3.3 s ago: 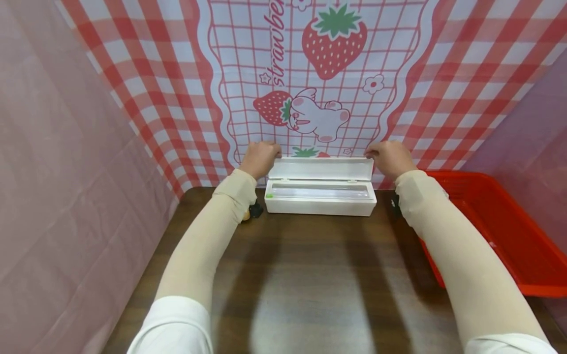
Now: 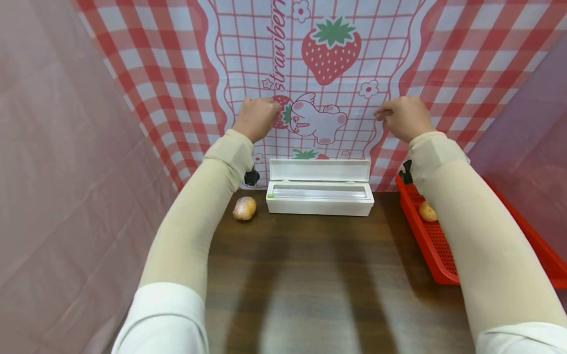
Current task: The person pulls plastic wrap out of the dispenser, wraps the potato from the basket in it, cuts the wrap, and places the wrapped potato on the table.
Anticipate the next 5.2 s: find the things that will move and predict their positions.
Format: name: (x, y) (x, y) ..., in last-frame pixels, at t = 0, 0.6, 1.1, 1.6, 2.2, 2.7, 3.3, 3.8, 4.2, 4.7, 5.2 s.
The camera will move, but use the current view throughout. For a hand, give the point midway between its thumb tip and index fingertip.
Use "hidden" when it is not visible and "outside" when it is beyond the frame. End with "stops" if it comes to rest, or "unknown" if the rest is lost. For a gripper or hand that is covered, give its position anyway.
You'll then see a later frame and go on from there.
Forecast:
clear plastic wrap sheet: (323, 154) (324, 150) (324, 146) (328, 168) (323, 246) (322, 251) stops
left hand: (285, 118) (283, 109) (283, 106) (286, 153) (277, 282) (281, 299) (285, 310) (284, 310) (286, 309) (278, 290) (273, 208)
right hand: (383, 115) (385, 106) (389, 101) (395, 152) (375, 292) (366, 303) (366, 317) (367, 318) (366, 318) (364, 305) (316, 232)

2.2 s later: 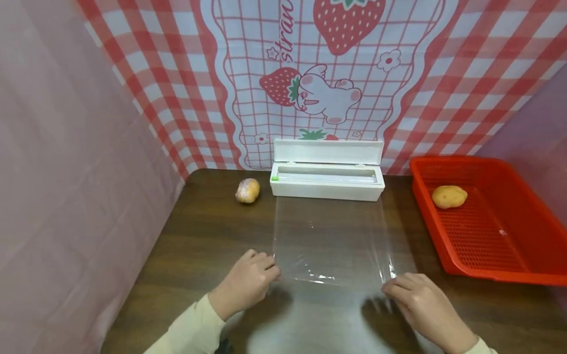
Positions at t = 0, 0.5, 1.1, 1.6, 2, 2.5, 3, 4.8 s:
left hand: (282, 275) (286, 290) (290, 301) (289, 302) (291, 300) (283, 282) (277, 195) (282, 165)
right hand: (388, 289) (375, 296) (375, 310) (375, 311) (375, 311) (373, 299) (324, 222) unknown

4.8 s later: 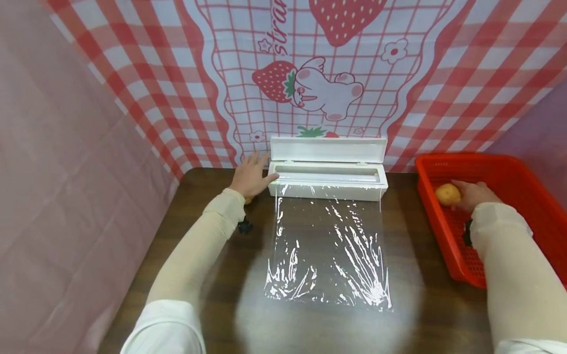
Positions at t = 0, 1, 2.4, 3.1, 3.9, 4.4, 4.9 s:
yellow potato: hidden (460, 162) (393, 216) (372, 238) (336, 266) (322, 271) (320, 272)
left hand: (279, 165) (278, 178) unknown

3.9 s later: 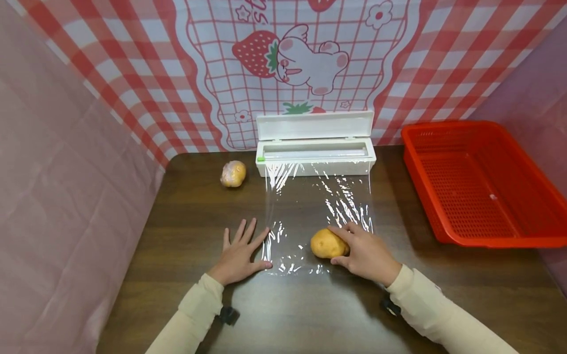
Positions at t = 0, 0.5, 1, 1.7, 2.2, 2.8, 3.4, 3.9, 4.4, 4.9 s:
yellow potato: (329, 243) (316, 249) stops
right hand: (334, 244) (321, 249) (322, 248) (339, 263) (325, 271) (331, 265) (336, 253) (334, 247) (339, 255) (341, 268)

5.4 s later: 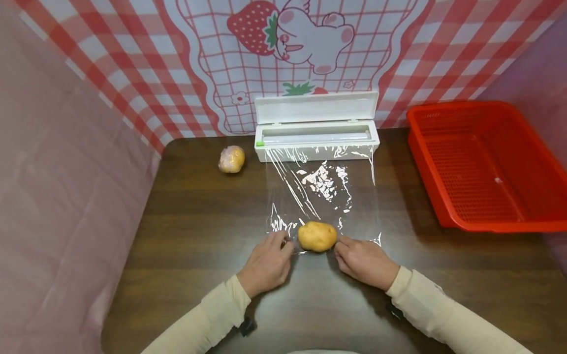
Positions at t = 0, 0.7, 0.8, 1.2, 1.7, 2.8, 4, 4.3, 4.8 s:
yellow potato: (317, 236) (321, 234) (321, 234) (321, 231) (320, 226) (317, 214) (322, 209) (320, 205) (321, 204)
clear plastic wrap sheet: (322, 200) (321, 198) (321, 199) (321, 197) (320, 193) (318, 188) stops
left hand: (301, 250) (333, 237) (334, 236) (333, 232) (328, 225) (322, 202) unknown
right hand: (345, 255) (344, 250) (344, 248) (333, 242) (331, 231) (328, 207) (328, 199) (335, 200) (355, 197)

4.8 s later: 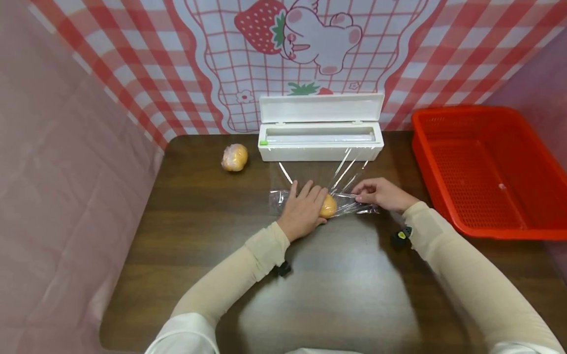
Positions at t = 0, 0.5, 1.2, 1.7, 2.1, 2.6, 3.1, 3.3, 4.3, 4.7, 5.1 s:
yellow potato: (323, 205) (324, 205) (321, 203) (322, 197) (322, 192) (320, 189) (319, 182) (321, 178) (318, 172) stops
clear plastic wrap sheet: (323, 186) (324, 185) (322, 183) (322, 179) (321, 177) (322, 174) (321, 168) (321, 166) stops
left hand: (332, 204) (331, 203) (327, 194) (327, 196) (323, 193) (323, 189) (323, 178) (324, 178) (321, 173) stops
right hand: (358, 198) (369, 195) (326, 203) (328, 197) (327, 192) (326, 189) (325, 181) (325, 177) (324, 172) (325, 167) (325, 166)

